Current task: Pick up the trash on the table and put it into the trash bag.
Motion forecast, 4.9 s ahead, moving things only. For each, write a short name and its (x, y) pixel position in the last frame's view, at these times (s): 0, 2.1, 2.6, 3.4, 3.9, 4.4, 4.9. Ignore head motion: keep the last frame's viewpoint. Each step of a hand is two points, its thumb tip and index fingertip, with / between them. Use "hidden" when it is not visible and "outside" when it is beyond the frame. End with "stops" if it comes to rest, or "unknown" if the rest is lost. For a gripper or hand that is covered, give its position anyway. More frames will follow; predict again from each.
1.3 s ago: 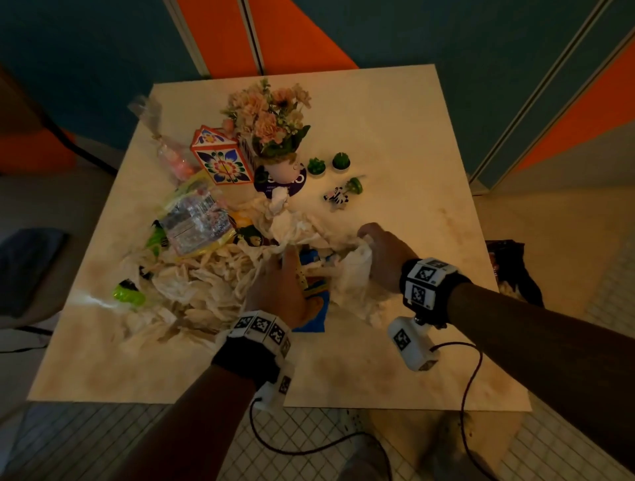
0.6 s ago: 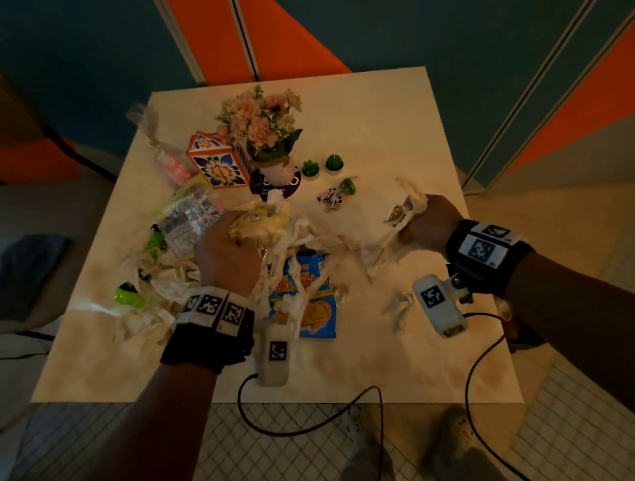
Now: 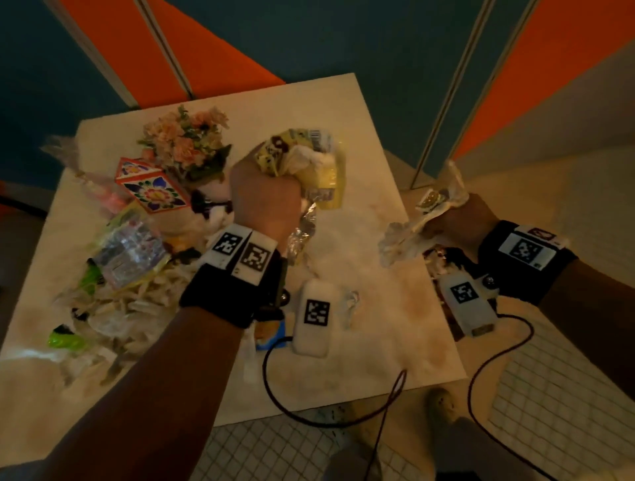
crumpled tissue with wrapper scrap: (427, 213) (451, 291) (475, 273) hidden hidden hidden hidden
yellow snack wrapper with tissue: (306, 169) (446, 252) (459, 252) hidden hidden hidden hidden
small white tissue wad: hidden hidden hidden hidden hidden (237, 251) (259, 250)
bunch of torn paper strips: (214, 279) (214, 279) (214, 279) (214, 279) (214, 279) (211, 274) (192, 263)
left hand: (287, 179)/(290, 167) (446, 282)/(433, 264) (467, 214)/(460, 201) (236, 267)/(235, 264) (231, 306)/(191, 264) (222, 300)/(214, 272) (192, 276)/(180, 275)
right hand: (422, 235)/(430, 223) (459, 288)/(447, 273) (483, 254)/(477, 239) (357, 264)/(351, 240) (252, 300)/(257, 241) (250, 265)/(248, 243) (271, 252)/(275, 250)

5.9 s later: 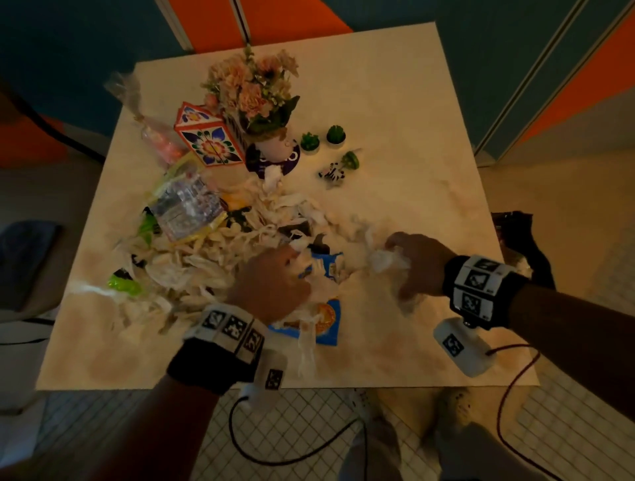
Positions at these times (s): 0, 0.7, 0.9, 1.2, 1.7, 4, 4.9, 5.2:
small white tissue wad: (385, 261) (384, 262) (366, 257) (349, 252) (396, 208) (513, 245) hidden hidden
bunch of torn paper strips: (303, 266) (309, 276) (291, 259) (277, 252) (269, 247) (522, 270) (569, 268) hidden
left hand: (308, 277)/(298, 259) (300, 279)/(287, 255) (295, 261)/(283, 244) (279, 259)/(278, 250) (272, 252)/(267, 238) (521, 253)/(509, 233) (414, 167)/(406, 160) (292, 193)/(286, 184)
right hand: (395, 298)/(387, 249) (406, 281)/(393, 267) (392, 266)/(386, 267) (361, 262)/(352, 245) (394, 219)/(412, 209) (525, 244)/(512, 237) (517, 199)/(503, 191) (418, 222)/(408, 209)

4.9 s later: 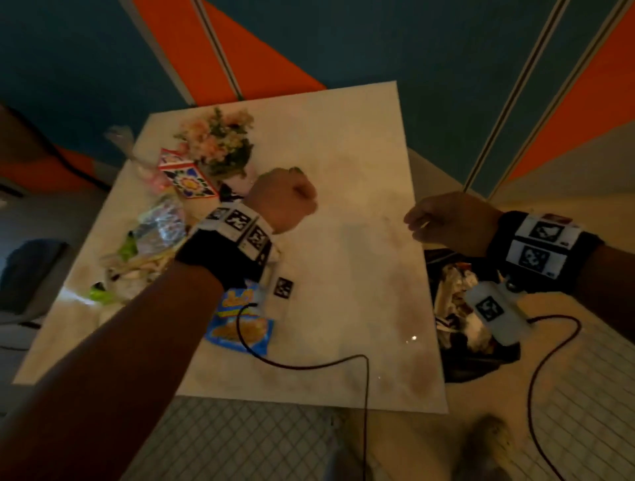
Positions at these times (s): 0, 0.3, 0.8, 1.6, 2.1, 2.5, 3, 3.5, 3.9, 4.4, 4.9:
blue Mr. Chips bag: (241, 317) (241, 317) (241, 317) (241, 306) (294, 272) (297, 275) (326, 264) (364, 270) (375, 266) (506, 293) (522, 318)
twisted white tissue strips: hidden (243, 241) (243, 241) (241, 244) (262, 252) (245, 247) (231, 243) (321, 319) (301, 293) (400, 188) (486, 249)
left hand: (317, 204)/(316, 198) (221, 222)/(221, 215) (199, 293)/(202, 279) (217, 255)/(228, 224) (243, 268)/(258, 245) (228, 252)/(227, 247) (223, 237)/(221, 229) (298, 329)/(318, 312) (291, 294)/(288, 292) (383, 222)/(383, 199) (495, 252)/(491, 254)
right hand: (412, 233)/(406, 226) (324, 250)/(323, 239) (246, 294)/(258, 250) (258, 281)/(259, 274) (320, 248)/(320, 233) (323, 250)/(317, 232) (340, 235)/(339, 224) (376, 242)/(381, 229) (389, 240)/(392, 224) (519, 264)/(526, 257) (523, 297)/(526, 297)

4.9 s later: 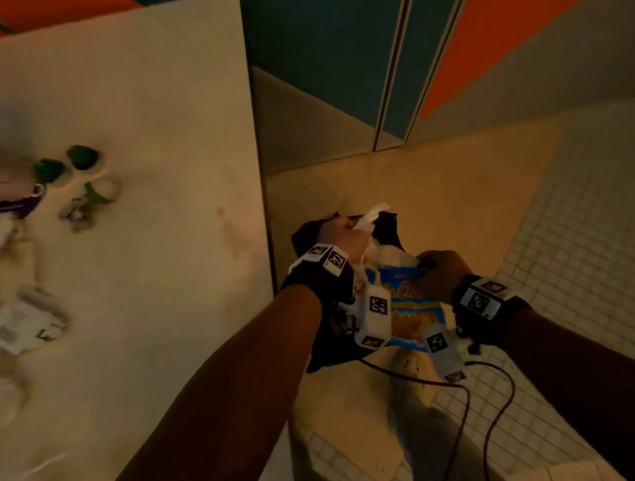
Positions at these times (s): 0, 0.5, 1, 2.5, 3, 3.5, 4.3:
blue Mr. Chips bag: (407, 305) (383, 295) hidden hidden hidden hidden hidden
twisted white tissue strips: (368, 224) (363, 242) (351, 247) hidden hidden hidden hidden
white barcode packaging: (28, 322) (28, 322) (28, 322) (28, 322) (28, 322) (28, 322) (30, 337)
left hand: (369, 233)/(367, 235) (379, 254)/(359, 255) (367, 275)/(355, 262) outside outside outside outside
right hand: (407, 281)/(412, 278) (375, 261)/(380, 245) (373, 260)/(370, 253) (20, 334)/(35, 291) (2, 345)/outside (12, 311)/outside (17, 314)/(42, 292)

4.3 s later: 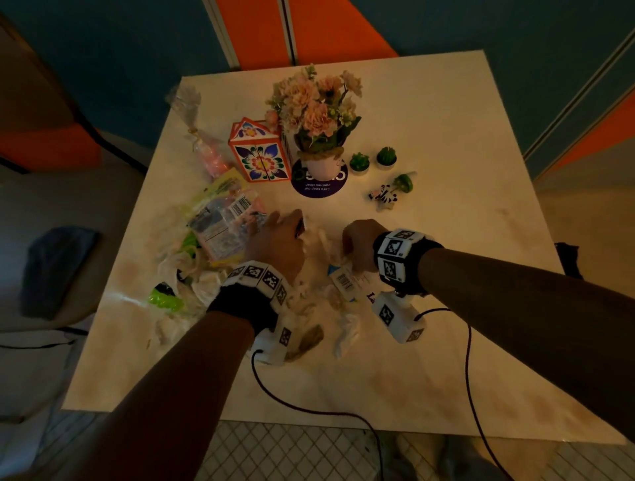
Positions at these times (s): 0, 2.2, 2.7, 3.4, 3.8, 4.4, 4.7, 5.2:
white barcode packaging: (350, 283) outside (588, 326) (556, 332) hidden hidden hidden hidden
dark and orange wrapper with tissue: (301, 228) (611, 266) (548, 283) (522, 278) hidden hidden hidden hidden
left hand: (296, 234)/(300, 207) (627, 245)/(631, 255) (563, 293)/(543, 265) (552, 298)/(527, 282) (606, 247)/(602, 256) (481, 187)/(479, 181) (294, 227)/(288, 227) (234, 322)/(227, 290)
right hand: (348, 263)/(353, 251) outside (607, 308)/(608, 299) (559, 312)/(550, 308) (612, 292)/(591, 267) (620, 247)/(599, 229) (464, 275)/(450, 247) (317, 322)/(304, 262)

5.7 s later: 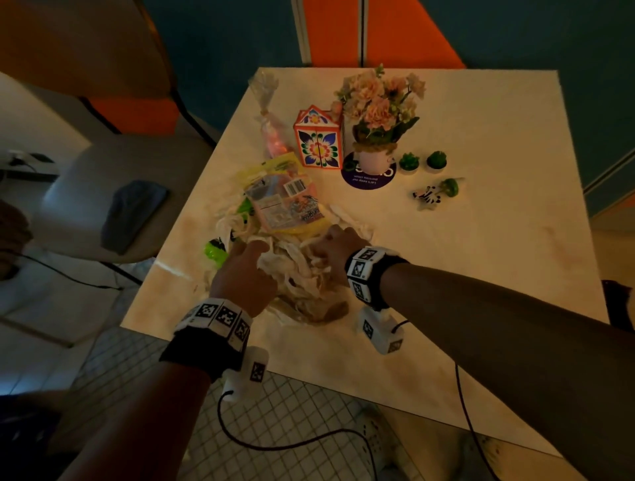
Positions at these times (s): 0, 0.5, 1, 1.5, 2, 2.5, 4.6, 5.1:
shredded white tissue clump: (310, 258) (343, 257) (399, 238) (487, 235) (525, 252) outside (564, 353) (564, 353)
stained crumpled tissue bunch: (288, 283) (318, 292) (325, 280) (335, 312) (363, 266) outside hidden outside
left hand: (276, 278)/(267, 246) (309, 270)/(307, 258) (302, 229)/(294, 221) (345, 363)/(354, 303) (362, 270)/(375, 261) outside unknown
right hand: (335, 262)/(315, 249) (371, 256)/(369, 250) (441, 237)/(446, 228) (525, 238)/(540, 227) (568, 265)/(580, 256) outside outside outside

